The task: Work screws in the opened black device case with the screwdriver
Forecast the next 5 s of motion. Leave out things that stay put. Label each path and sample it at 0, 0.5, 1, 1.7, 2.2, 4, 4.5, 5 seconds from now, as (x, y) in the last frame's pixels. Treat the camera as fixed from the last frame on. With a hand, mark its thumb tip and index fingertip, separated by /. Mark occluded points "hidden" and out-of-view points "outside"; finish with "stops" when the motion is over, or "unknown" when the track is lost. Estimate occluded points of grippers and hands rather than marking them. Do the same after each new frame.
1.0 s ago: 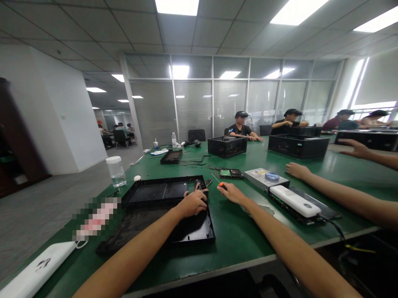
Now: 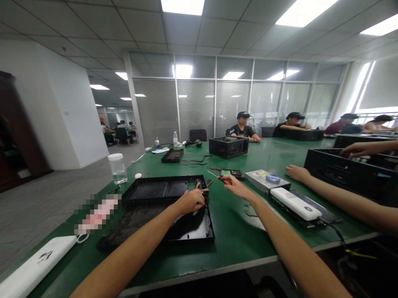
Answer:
orange-handled screwdriver: (221, 178) (217, 192) (219, 191) (206, 191) (210, 188) (198, 198) (226, 189) (217, 192)
black case panel with small gold circuit board: (161, 223) (161, 223) (161, 223) (161, 223) (161, 223) (183, 200) (174, 188) (174, 188)
black case panel with ribbon cables: (164, 189) (164, 189) (164, 189) (164, 189) (164, 189) (167, 179) (157, 219) (160, 219)
left hand: (203, 206)/(205, 209) (203, 206)/(204, 203) (203, 206)/(205, 200) (202, 206)/(205, 198) (201, 206)/(205, 200) (184, 196)/(184, 193) (175, 247)/(177, 243) unknown
right hand: (225, 185)/(223, 180) (223, 180)/(224, 184) (222, 181)/(223, 184) (201, 183)/(211, 181) (209, 178)/(218, 185) (202, 203)/(201, 199) (230, 191)/(227, 189) (215, 193)/(218, 199)

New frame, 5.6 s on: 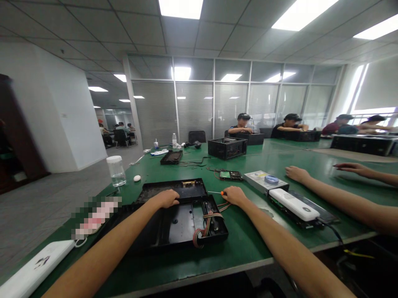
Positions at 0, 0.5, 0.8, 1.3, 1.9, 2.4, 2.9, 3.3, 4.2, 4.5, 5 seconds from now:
orange-handled screwdriver: (221, 193) (220, 189) (215, 194) (218, 191) (219, 188) (228, 191) (219, 190) (217, 191) (205, 190) (205, 191) (223, 183)
left hand: (178, 204)/(176, 203) (191, 215)/(192, 212) (190, 212)/(190, 214) (202, 201)/(201, 203) (203, 205)/(205, 205) (204, 206)/(206, 203) (204, 204)/(207, 205) (205, 205)/(207, 205) (202, 206)/(203, 208) stops
right hand: (225, 197)/(227, 197) (216, 190)/(220, 197) (212, 197)/(218, 203) (214, 195)/(218, 200) (220, 193)/(221, 190) (232, 175)/(231, 180) (228, 178)/(226, 180) (225, 181)/(223, 182) (201, 181)/(210, 178) (204, 180)/(211, 180) (233, 179)/(231, 184)

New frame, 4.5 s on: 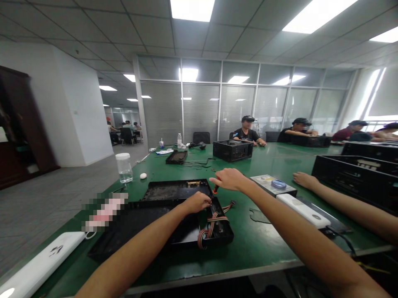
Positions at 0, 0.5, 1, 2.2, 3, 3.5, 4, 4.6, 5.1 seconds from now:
orange-handled screwdriver: (215, 191) (231, 185) (232, 180) (237, 267) (225, 202) (224, 189) (228, 190) stops
black case panel with small gold circuit board: (177, 190) (177, 190) (177, 190) (180, 189) (171, 228) (170, 225) stops
black case panel with ribbon cables: (165, 224) (165, 224) (165, 224) (176, 229) (173, 190) stops
left hand: (209, 206)/(210, 207) (210, 205)/(212, 206) (200, 208)/(199, 209) (186, 203)/(188, 202) (186, 254)/(189, 254) (209, 217)/(210, 212) unknown
right hand: (213, 180)/(220, 181) (241, 181)/(239, 186) (242, 179)/(243, 185) (247, 264)/(239, 263) (228, 202)/(221, 198) (222, 194)/(220, 187) (226, 194)/(223, 190) stops

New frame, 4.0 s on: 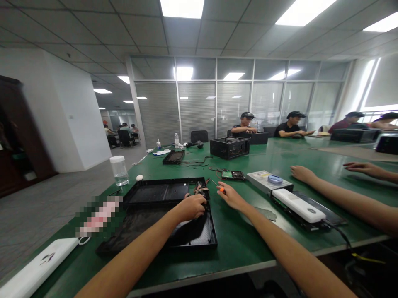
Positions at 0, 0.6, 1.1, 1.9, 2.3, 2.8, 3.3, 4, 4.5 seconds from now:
orange-handled screwdriver: (221, 189) (222, 188) (222, 188) (223, 188) (221, 189) (222, 188) (226, 176) (225, 188) (220, 194)
right hand: (218, 192)/(216, 188) (219, 192)/(216, 188) (219, 192)/(216, 188) (219, 192)/(216, 189) (218, 193)/(216, 190) (218, 193)/(216, 191) (227, 185)/(228, 179) (232, 180)/(233, 181) (225, 184)/(225, 186)

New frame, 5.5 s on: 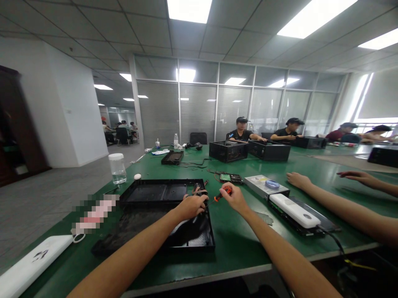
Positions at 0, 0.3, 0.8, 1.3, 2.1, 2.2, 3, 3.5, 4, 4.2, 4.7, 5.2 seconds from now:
orange-handled screwdriver: (220, 196) (220, 196) (216, 196) (209, 194) (225, 190) (228, 179) (213, 263) (209, 239) (226, 198) (230, 188) (215, 196) (226, 187)
black case panel with small gold circuit board: (159, 228) (159, 228) (159, 228) (159, 228) (159, 228) (159, 228) (158, 227) (162, 220) (178, 183) (175, 188) stops
black case panel with ribbon cables: (163, 192) (163, 192) (163, 192) (163, 192) (163, 192) (163, 192) (164, 190) (164, 185) (167, 209) (165, 222) (163, 218) (158, 221)
left hand: (203, 211)/(209, 202) (204, 211)/(209, 203) (204, 210)/(209, 205) (204, 211)/(207, 207) (204, 209)/(210, 203) (204, 211)/(209, 207) (185, 199)/(185, 194) (173, 198)/(177, 193) (175, 237)/(175, 232) (170, 252)/(171, 245) (179, 201)/(176, 198) (186, 203)/(187, 204)
right hand: (221, 191)/(222, 192) (221, 192)/(223, 193) (215, 188)/(219, 193) (205, 189)/(211, 185) (233, 182)/(231, 189) (239, 178)/(235, 183) (213, 252)/(213, 249) (212, 234)/(213, 233) (221, 192)/(219, 186) (230, 190)/(230, 189) (217, 198)/(217, 200) (223, 189)/(224, 193)

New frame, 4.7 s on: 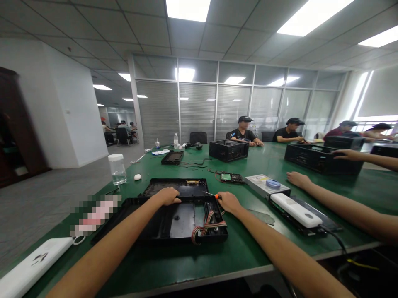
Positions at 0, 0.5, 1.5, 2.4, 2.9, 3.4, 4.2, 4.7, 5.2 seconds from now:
orange-handled screwdriver: (216, 196) (227, 187) (228, 185) (228, 183) (226, 189) (221, 191) (219, 193) (206, 191) (206, 188)
left hand: (180, 201)/(177, 198) (187, 204)/(188, 205) (205, 202)/(207, 200) (205, 204)/(208, 204) (205, 204)/(207, 203) (205, 204)/(207, 204) (204, 204)/(207, 205) (203, 206)/(206, 206) (201, 206)/(204, 207)
right hand: (218, 199)/(218, 200) (224, 190)/(225, 193) (225, 187)/(226, 192) (227, 189)/(228, 185) (236, 177)/(234, 183) (231, 180)/(229, 186) (227, 182)/(227, 187) (200, 181)/(206, 179) (200, 180)/(206, 179)

